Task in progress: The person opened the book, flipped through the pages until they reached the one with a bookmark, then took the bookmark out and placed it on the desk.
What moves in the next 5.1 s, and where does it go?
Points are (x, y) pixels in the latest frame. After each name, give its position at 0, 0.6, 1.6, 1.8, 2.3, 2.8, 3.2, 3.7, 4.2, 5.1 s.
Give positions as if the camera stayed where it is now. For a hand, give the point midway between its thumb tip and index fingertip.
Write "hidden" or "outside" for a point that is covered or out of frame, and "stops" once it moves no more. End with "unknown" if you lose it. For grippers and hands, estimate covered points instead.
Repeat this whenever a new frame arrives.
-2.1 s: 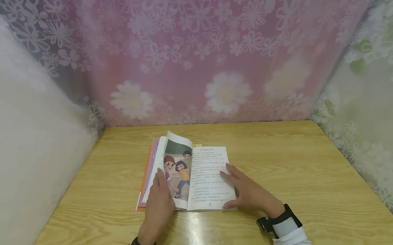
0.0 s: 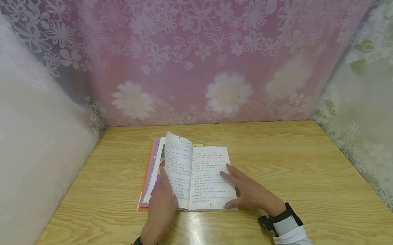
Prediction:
left hand: (169, 181) (170, 183) (189, 182) (175, 178) (171, 181) (180, 191) (200, 195) (191, 187) (167, 180) (183, 191)
right hand: (225, 188) (226, 190) (221, 177) (224, 184) (226, 190) (225, 189) (222, 183) (220, 177) (224, 189) (223, 187)

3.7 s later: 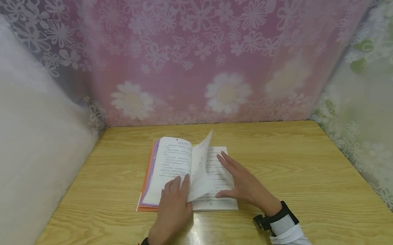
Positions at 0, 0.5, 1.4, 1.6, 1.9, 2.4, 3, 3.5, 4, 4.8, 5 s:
left hand: (191, 187) (167, 180) (183, 191) (196, 192) (200, 192) (176, 182) (178, 182) (191, 189) (196, 189) (173, 178) (175, 184)
right hand: (219, 176) (223, 189) (223, 186) (220, 184) (216, 182) (219, 182) (224, 189) (225, 186) (216, 177) (225, 188) (224, 188)

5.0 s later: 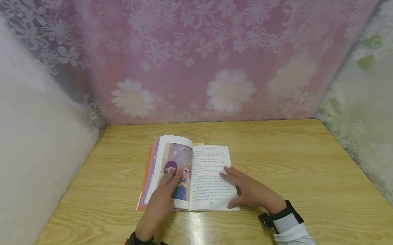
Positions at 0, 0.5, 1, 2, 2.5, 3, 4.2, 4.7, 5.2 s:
left hand: (176, 184) (196, 191) (195, 187) (170, 180) (177, 186) (184, 187) (188, 183) (176, 180) (171, 178)
right hand: (226, 189) (224, 184) (217, 176) (225, 188) (225, 190) (224, 186) (222, 175) (223, 182) (224, 187)

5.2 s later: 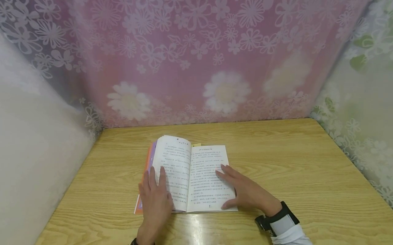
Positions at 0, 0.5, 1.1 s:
left hand: (167, 180) (178, 187) (195, 192)

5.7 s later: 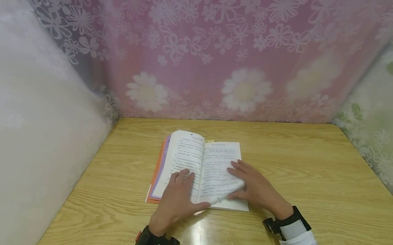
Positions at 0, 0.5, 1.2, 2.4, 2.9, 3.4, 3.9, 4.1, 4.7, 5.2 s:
left hand: (204, 188) (206, 189) (197, 183) (179, 175) (185, 177) (201, 184) (210, 189) (208, 186) (184, 173) (180, 171)

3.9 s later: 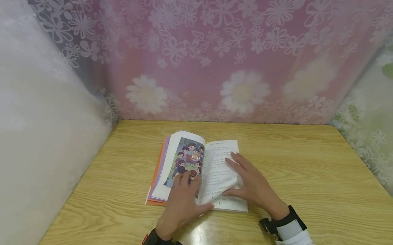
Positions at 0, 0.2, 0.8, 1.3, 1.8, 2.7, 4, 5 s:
left hand: (209, 190) (207, 188) (184, 174) (179, 172) (184, 176) (204, 190) (181, 176) (198, 186)
right hand: (228, 176) (226, 176) (229, 180) (231, 187) (231, 188) (229, 182) stops

